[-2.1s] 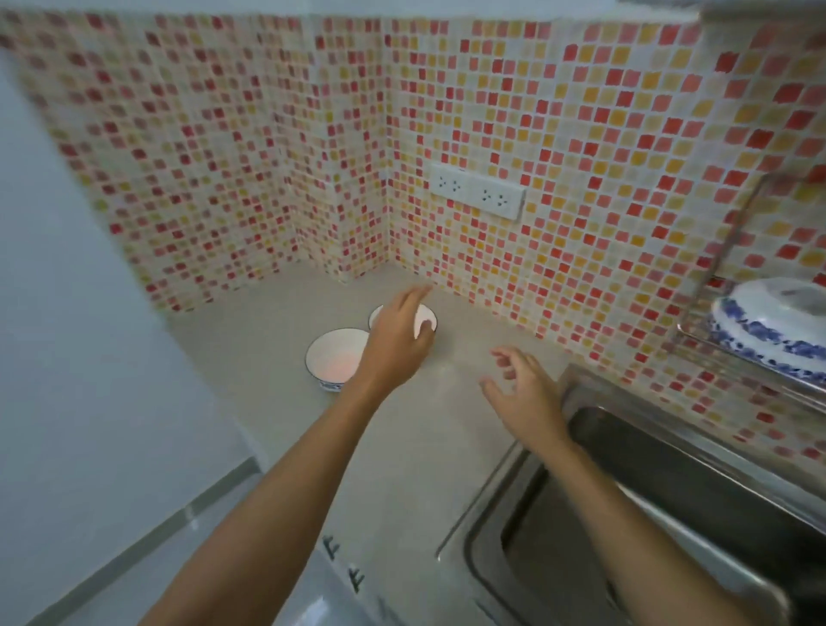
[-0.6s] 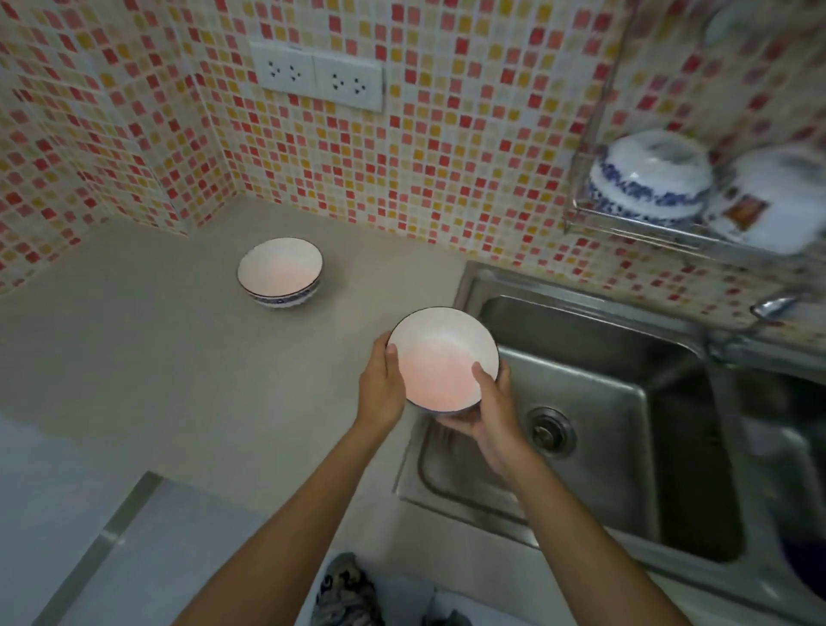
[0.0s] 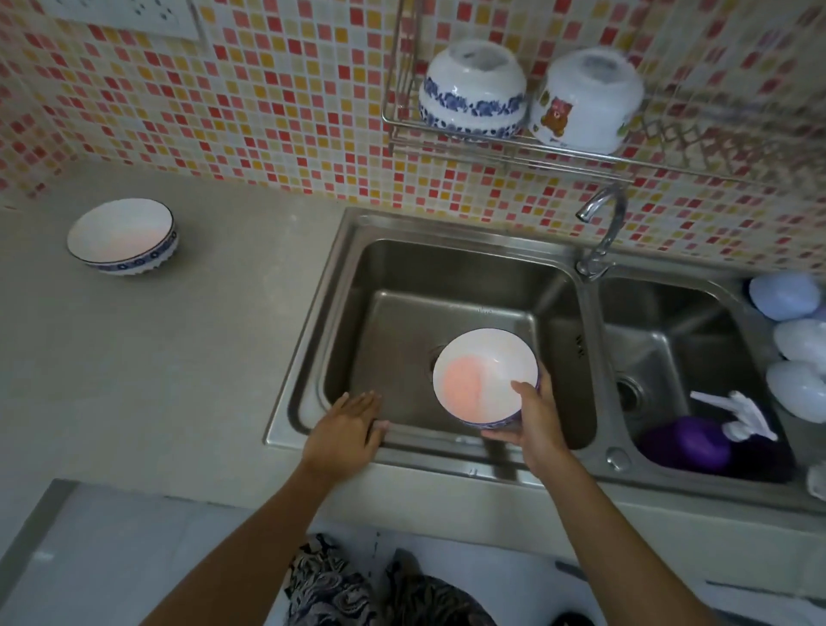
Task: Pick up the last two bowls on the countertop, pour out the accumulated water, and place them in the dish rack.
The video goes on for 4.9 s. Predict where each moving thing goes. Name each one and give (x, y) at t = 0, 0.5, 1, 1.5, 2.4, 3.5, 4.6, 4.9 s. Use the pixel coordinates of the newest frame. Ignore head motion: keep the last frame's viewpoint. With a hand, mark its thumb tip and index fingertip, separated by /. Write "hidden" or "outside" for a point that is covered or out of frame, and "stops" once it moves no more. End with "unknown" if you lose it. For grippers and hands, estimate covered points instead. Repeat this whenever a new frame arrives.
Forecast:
white bowl with blue floral pattern: (485, 377) (486, 383) (473, 379) (480, 356) (645, 164) outside (469, 48) (466, 55)
left hand: (386, 419)/(379, 393) (384, 415)/(371, 386) (389, 417)/(372, 384) (392, 417)/(373, 381) (478, 139)/(463, 80) (464, 138)/(445, 77) (432, 146)/(409, 85) (433, 148)/(411, 87)
right hand: (510, 384)/(522, 359) (504, 384)/(524, 358) (487, 384)/(504, 334) (494, 392)/(501, 334) (663, 215)/(653, 185) (534, 12)/outside (476, 115)/(451, 59) (475, 117)/(446, 65)

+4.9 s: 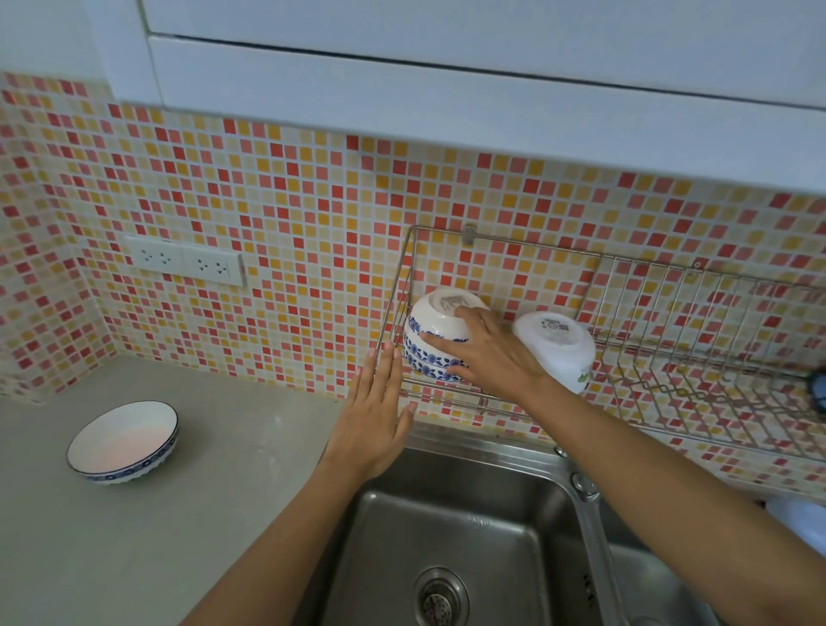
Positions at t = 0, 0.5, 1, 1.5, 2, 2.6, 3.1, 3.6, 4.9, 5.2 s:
white bowl with blue patterned band: (124, 441) (124, 441) (124, 441) (124, 441) (124, 441) (124, 441) (122, 439) (144, 448) outside outside
left hand: (414, 398)/(396, 351) (416, 400)/(396, 351) (439, 360)/(427, 316) (442, 346)/(426, 309) (445, 349)/(426, 305) (99, 453)/(60, 421) (76, 436)/(70, 442) (99, 445)/(107, 440) outside outside
right hand: (453, 365)/(428, 328) (456, 373)/(469, 326) (475, 354)/(489, 320) (475, 361)/(488, 326) (474, 358)/(491, 309) (192, 488)/(206, 464) (138, 449)/(167, 440) (163, 470)/(192, 451) outside/(544, 610) outside/(556, 602)

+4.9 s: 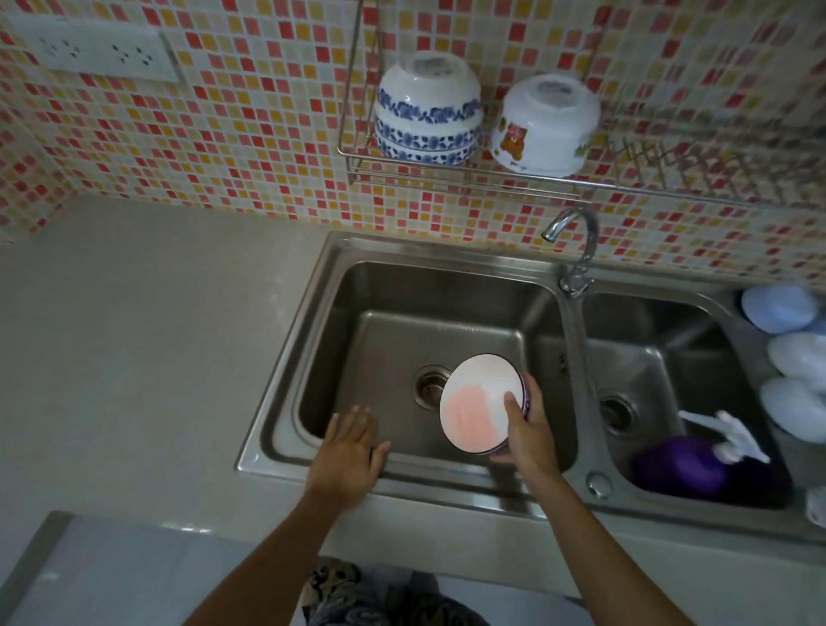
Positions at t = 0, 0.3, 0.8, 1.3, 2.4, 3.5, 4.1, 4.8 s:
white bowl with blue patterned band: (484, 404) (491, 401) (486, 379) (481, 379) (610, 156) (569, 72) (538, 110) (547, 110)
left hand: (386, 440)/(374, 424) (385, 439)/(371, 407) (383, 442)/(370, 403) (383, 441)/(371, 402) (477, 162)/(461, 114) (470, 165)/(459, 114) (469, 168)/(458, 118) (541, 136)/(532, 91)
right hand: (507, 395)/(520, 372) (515, 410)/(531, 367) (503, 417)/(510, 352) (502, 417)/(503, 359) (644, 184)/(642, 163) (562, 147)/(569, 51) (550, 163)/(513, 98) (583, 141)/(600, 108)

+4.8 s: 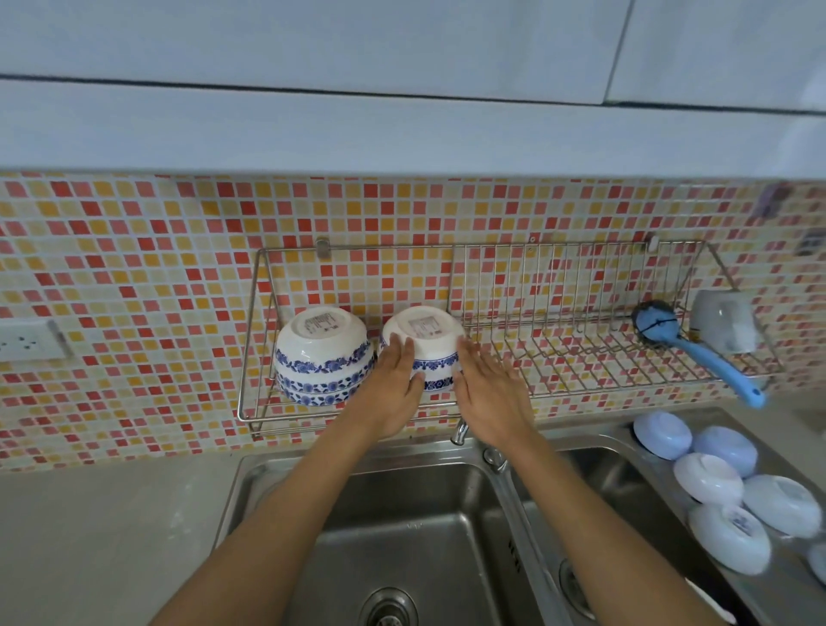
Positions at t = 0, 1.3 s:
left hand: (423, 372)/(407, 335) (347, 396)/(323, 348)
right hand: (458, 368)/(464, 336) (413, 378)/(430, 330)

